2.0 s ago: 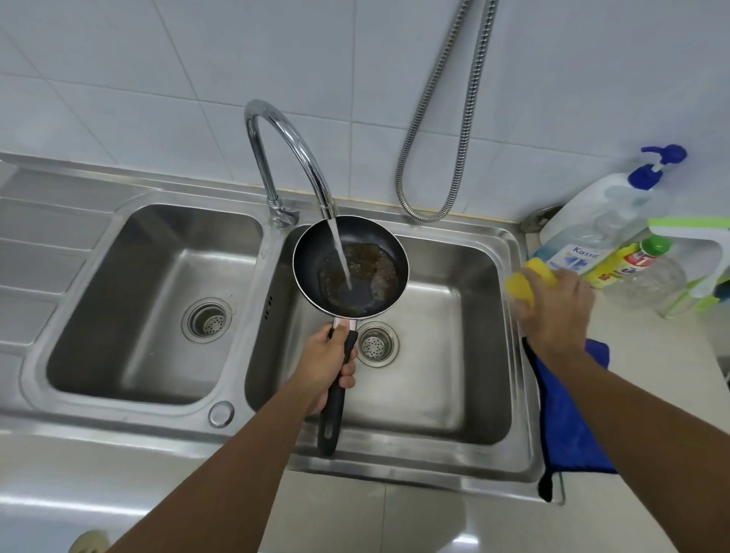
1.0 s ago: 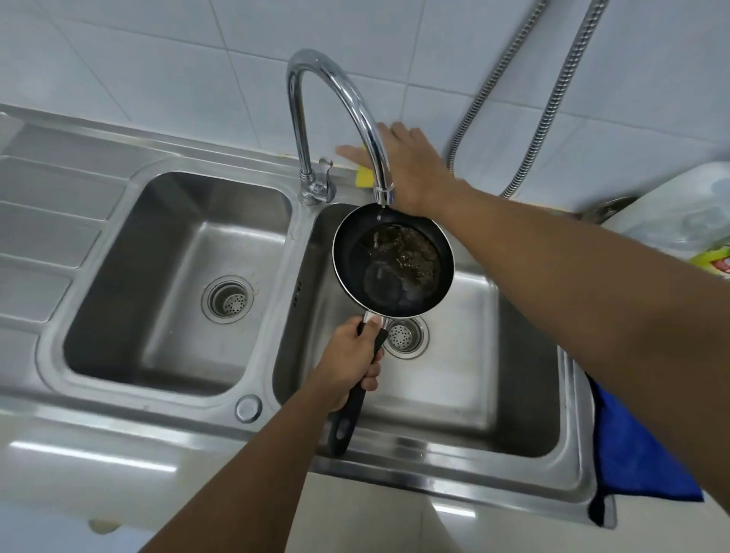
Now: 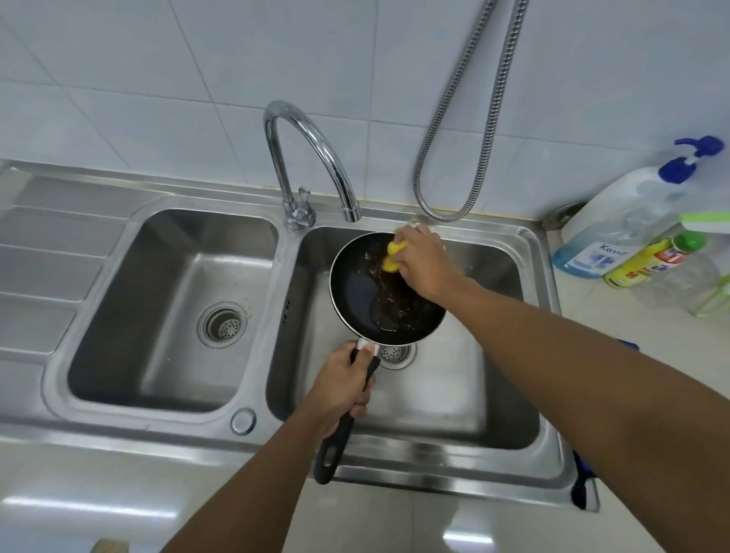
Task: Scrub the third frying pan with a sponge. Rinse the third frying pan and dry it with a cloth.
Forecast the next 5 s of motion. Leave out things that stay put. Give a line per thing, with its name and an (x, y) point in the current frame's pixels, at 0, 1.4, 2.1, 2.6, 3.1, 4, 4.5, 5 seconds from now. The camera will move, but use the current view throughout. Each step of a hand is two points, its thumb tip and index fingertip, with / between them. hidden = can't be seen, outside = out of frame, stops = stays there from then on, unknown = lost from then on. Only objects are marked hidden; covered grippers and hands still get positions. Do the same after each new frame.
small black frying pan: (387, 288) (392, 299) (396, 293) (406, 295) (422, 305) (396, 291) (381, 276) (378, 279)
yellow sponge: (394, 255) (399, 274) (388, 269) (383, 280) (436, 276) (586, 306) stops
left hand: (370, 342)/(371, 364) (370, 351)/(367, 371) (373, 345)/(370, 365) (383, 345)/(376, 368) (401, 356)/(400, 376) (381, 342)/(383, 362) (367, 326)/(368, 346) (362, 326)/(362, 346)
right hand: (401, 268)/(393, 265) (408, 276)/(397, 276) (399, 282)/(386, 271) (383, 284)/(384, 278) (420, 274)/(428, 279) (444, 243)/(428, 235) unknown

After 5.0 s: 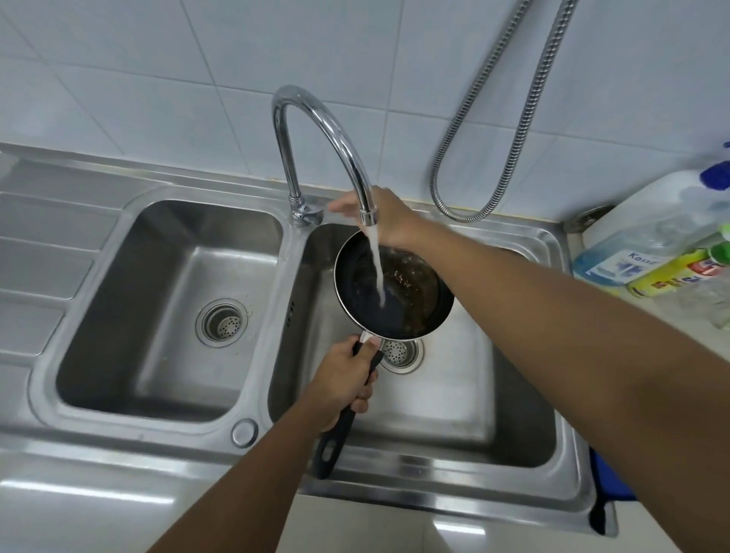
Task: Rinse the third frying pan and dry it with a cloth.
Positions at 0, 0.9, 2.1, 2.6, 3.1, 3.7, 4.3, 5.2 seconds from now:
small black frying pan: (394, 284) (406, 282) (402, 290) (384, 283) (380, 284) (386, 293) (396, 289) (498, 334)
blue cloth: (610, 479) (610, 479) (610, 479) (610, 479) (610, 479) (610, 479) (610, 479) (619, 420)
left hand: (376, 335)/(375, 356) (377, 332)/(372, 352) (371, 349)/(375, 361) (357, 343)/(362, 354) (354, 345)/(359, 355) (359, 349)/(359, 365) (352, 356)/(352, 314) (459, 388)/(455, 392)
right hand: (344, 223)/(334, 220) (381, 320)/(372, 286) (406, 292)/(405, 254) (409, 317)/(388, 288) (421, 306)/(395, 310) (352, 214)/(298, 210) (467, 366)/(448, 320) (579, 416)/(600, 377)

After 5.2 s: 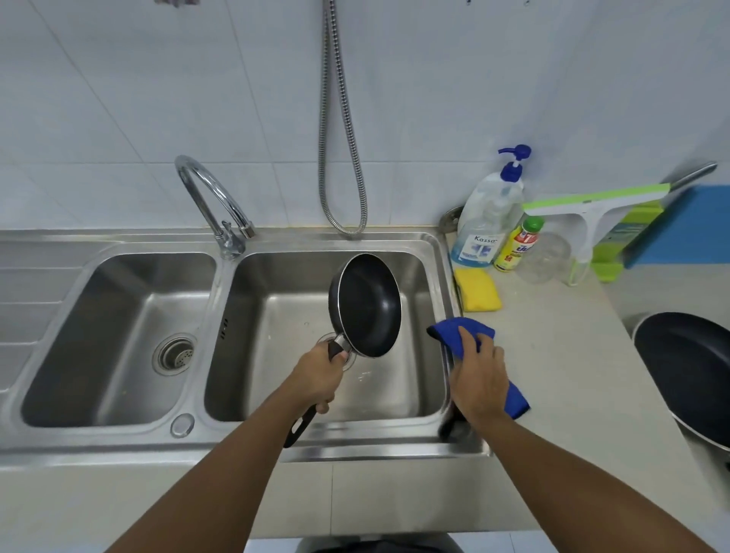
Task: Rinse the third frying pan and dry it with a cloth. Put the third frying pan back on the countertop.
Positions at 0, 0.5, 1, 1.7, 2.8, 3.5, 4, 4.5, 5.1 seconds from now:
small black frying pan: (366, 306) (381, 278) (397, 281) (391, 288) (371, 281) (372, 274) (355, 272) (347, 261) (342, 275)
blue cloth: (474, 359) (367, 307) (407, 256) (381, 276) (420, 280) (361, 276) (371, 299) (375, 296) (484, 322)
left hand: (341, 351)/(342, 357) (351, 337)/(350, 342) (362, 338)/(361, 341) (352, 338)/(350, 345) (343, 340)/(347, 345) (340, 339)/(342, 343) (324, 336)/(328, 336) (325, 331)/(328, 336) (333, 340)/(338, 352)
right hand: (457, 368)/(466, 333) (359, 304)/(352, 281) (407, 277)/(392, 248) (389, 303)/(360, 278) (410, 296)/(386, 283) (356, 304)/(329, 279) (391, 318)/(345, 316) (398, 317)/(355, 295) (479, 337)/(466, 298)

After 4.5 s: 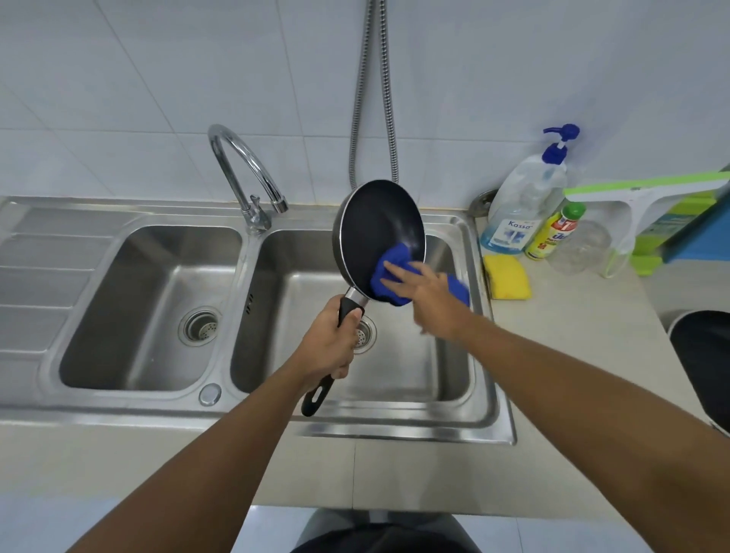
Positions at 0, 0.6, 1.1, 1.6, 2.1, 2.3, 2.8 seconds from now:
small black frying pan: (380, 241) (373, 255) (437, 279) (504, 285) (598, 327) (624, 339) (640, 350)
blue cloth: (405, 278) (514, 310) (517, 362) stops
left hand: (355, 310)/(357, 316) (361, 320)/(367, 332) (423, 345)/(425, 359) (496, 354)/(499, 370) (604, 417)/(596, 405) (642, 433)/(622, 417) (674, 449)/(648, 431)
right hand: (426, 300)/(384, 276) (509, 325)/(498, 285) (517, 369)/(521, 341) (567, 303)/(548, 294) (656, 349)/(635, 330) (680, 357)/(665, 337) (703, 367)/(685, 352)

